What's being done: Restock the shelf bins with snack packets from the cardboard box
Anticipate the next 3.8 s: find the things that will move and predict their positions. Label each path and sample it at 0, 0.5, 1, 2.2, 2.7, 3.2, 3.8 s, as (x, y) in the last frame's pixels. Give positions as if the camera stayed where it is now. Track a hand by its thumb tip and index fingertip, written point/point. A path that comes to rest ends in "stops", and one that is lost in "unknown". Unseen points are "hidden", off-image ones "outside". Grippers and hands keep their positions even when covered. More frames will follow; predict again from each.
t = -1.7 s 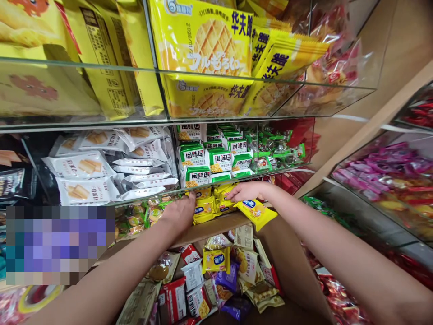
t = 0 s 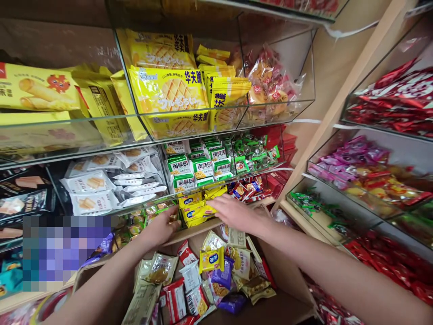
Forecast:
yellow snack packet with blue logo: (215, 194) (191, 201) (194, 199) (198, 200) (200, 199) (195, 199) (194, 199)
left hand: (178, 219)/(179, 207) (191, 204)/(182, 209) (192, 213)/(198, 205) (188, 212)/(199, 195) (191, 211)/(198, 194) (188, 210)/(199, 193) (188, 210)/(201, 194)
right hand: (219, 209)/(208, 202) (199, 205)/(196, 203) (205, 205)/(202, 206) (222, 195)/(219, 195) stops

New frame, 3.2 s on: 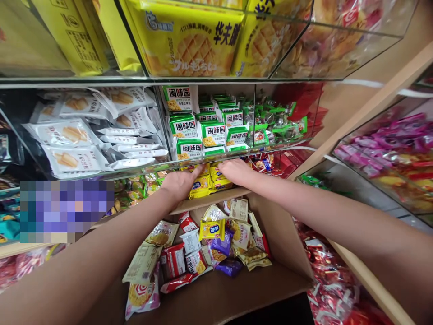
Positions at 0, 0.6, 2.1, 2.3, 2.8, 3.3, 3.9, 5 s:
yellow snack packet with blue logo: hidden hidden (225, 174) (219, 185) (222, 173) (219, 179) (216, 175) (244, 174)
small bunch of yellow snack packets: (199, 188) (199, 188) (203, 187) (205, 187) stops
left hand: (190, 182)/(203, 165) (189, 181)/(205, 166) (207, 191)/(209, 172) (220, 190)/(219, 181) (208, 184)/(208, 178) (208, 191)/(215, 186) (207, 189)/(211, 183) (206, 193)/(208, 185)
right hand: (224, 169)/(222, 170) (225, 168)/(221, 167) (234, 178)/(234, 175) (228, 187)/(224, 183) (231, 168)/(226, 168) (226, 182)/(224, 176) (223, 169)/(220, 169) (237, 162)/(236, 169)

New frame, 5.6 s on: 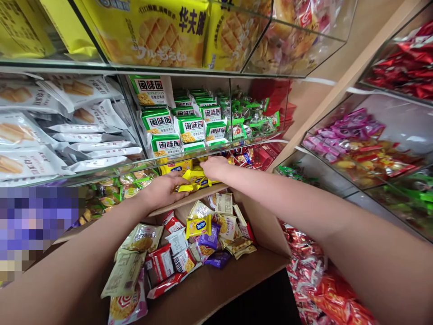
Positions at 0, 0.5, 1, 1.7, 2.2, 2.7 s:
right hand: (208, 170)/(202, 167) (206, 163)/(201, 164) (204, 164)/(201, 166) (203, 164)/(199, 163) (207, 167)/(207, 162) (207, 172)/(211, 169)

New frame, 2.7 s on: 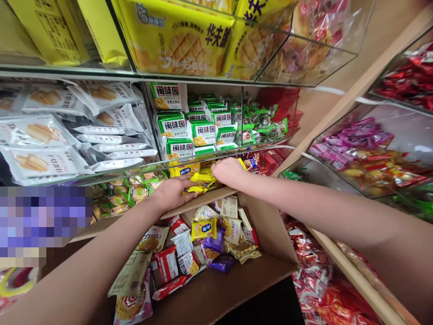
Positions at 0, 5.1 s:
yellow snack packet with blue logo: (239, 164) (209, 166)
small bunch of yellow snack packets: (197, 188) (164, 288)
left hand: (196, 194)/(197, 185) (148, 289)/(156, 258)
right hand: (215, 174)/(218, 172) (204, 184)/(204, 188)

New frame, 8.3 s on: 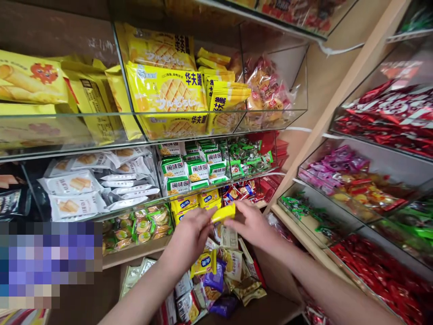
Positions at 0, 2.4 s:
yellow snack packet with blue logo: (204, 264) (199, 282)
left hand: (208, 227)/(216, 210) outside/(176, 318)
right hand: (227, 222)/(228, 210) (208, 293)/(209, 279)

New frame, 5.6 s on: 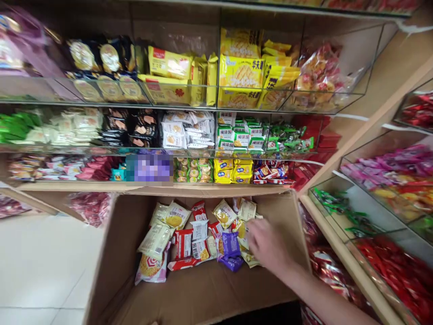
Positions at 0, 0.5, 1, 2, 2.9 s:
purple snack packet: (230, 244) (220, 232) (188, 213) (95, 203) (128, 183)
purple snack packet: (232, 262) (232, 262) (220, 240) (179, 181) (171, 170)
right hand: (251, 234)/(244, 224) (224, 233)/(222, 232) (200, 214)/(198, 214) (152, 180)/(151, 181) (150, 173)/(150, 169)

